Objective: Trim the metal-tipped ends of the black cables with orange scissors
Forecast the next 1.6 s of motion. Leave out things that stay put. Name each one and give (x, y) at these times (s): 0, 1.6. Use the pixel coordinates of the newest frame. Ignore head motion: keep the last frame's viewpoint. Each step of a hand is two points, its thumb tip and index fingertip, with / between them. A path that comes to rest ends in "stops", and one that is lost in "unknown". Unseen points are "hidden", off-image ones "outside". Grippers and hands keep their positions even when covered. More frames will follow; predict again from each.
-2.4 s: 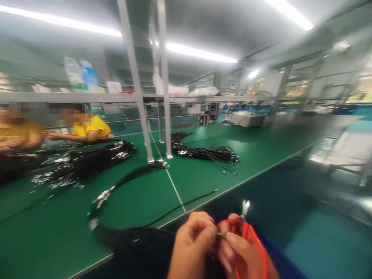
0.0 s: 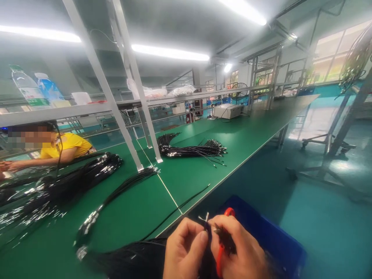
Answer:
orange-handled scissors: (223, 242) (233, 234)
right hand: (214, 228)/(212, 226) (214, 225)/(215, 218)

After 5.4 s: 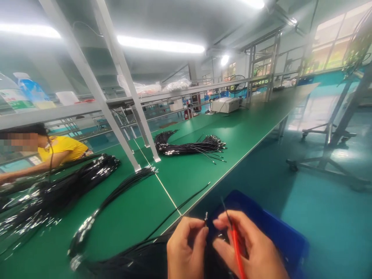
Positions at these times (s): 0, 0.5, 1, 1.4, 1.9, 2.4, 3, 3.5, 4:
orange-handled scissors: (234, 234) (229, 233) (233, 228) (248, 229) (239, 233) (239, 233) (242, 252) (234, 255) hidden
black metal-tipped cable: (206, 224) (211, 228) (207, 226) (218, 230) (218, 231) (215, 227) (213, 228) (205, 225) (205, 227)
left hand: (203, 226)/(206, 229) (210, 229)/(214, 239) (206, 228)/(207, 236) (208, 230)/(216, 239) (211, 230)/(218, 242) (209, 228)/(213, 241) (206, 229)/(211, 239) (206, 231)/(200, 234) (207, 233)/(201, 235)
right hand: (216, 230)/(219, 219) (210, 223)/(215, 219) (215, 223)/(218, 215) (230, 222)/(232, 215) (215, 222)/(223, 218) (217, 223)/(223, 215) (225, 234)/(225, 228) (223, 276)/(215, 274) unknown

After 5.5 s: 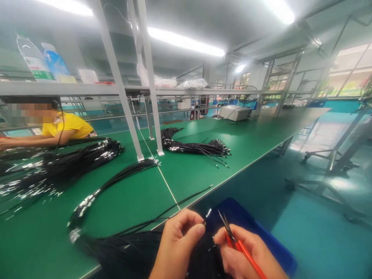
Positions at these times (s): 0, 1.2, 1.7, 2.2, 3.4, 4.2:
orange-handled scissors: (237, 245) hidden (275, 225) (260, 224) (243, 240) (238, 234)
black metal-tipped cable: (205, 222) (183, 215) hidden hidden hidden hidden
black metal-tipped cable: (174, 205) (174, 205) (173, 205) (224, 209) (219, 233) (217, 227)
left hand: (204, 225)/(203, 230) (185, 207)/(184, 214) (201, 190)/(203, 191) (220, 211)/(222, 213) (223, 228)/(218, 234) (210, 217)/(212, 215)

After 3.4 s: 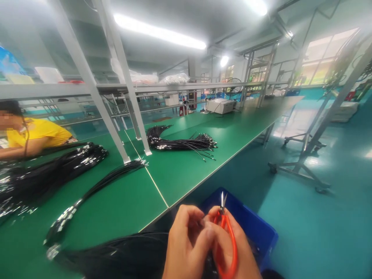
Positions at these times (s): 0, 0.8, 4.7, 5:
orange-handled scissors: (224, 228) (220, 223) (208, 236) (216, 234)
black metal-tipped cable: (205, 225) (202, 219) (194, 216) (195, 213)
left hand: (206, 220)/(203, 226) (195, 212)/(197, 209) (192, 214)/(194, 219) (194, 214)/(196, 217)
right hand: (205, 218)/(211, 215) (207, 213)/(209, 209) (192, 237)/(199, 245) (201, 237)/(205, 234)

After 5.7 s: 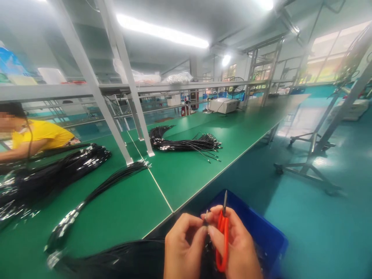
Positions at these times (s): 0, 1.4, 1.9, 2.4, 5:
orange-handled scissors: (224, 228) hidden (219, 240) (221, 251) (223, 253)
black metal-tipped cable: (206, 223) (195, 220) (198, 222) (196, 219) (201, 221)
left hand: (206, 226)/(206, 234) (195, 223)/(193, 226) (198, 225)/(195, 228) (197, 223)/(195, 226) (201, 226)/(198, 226)

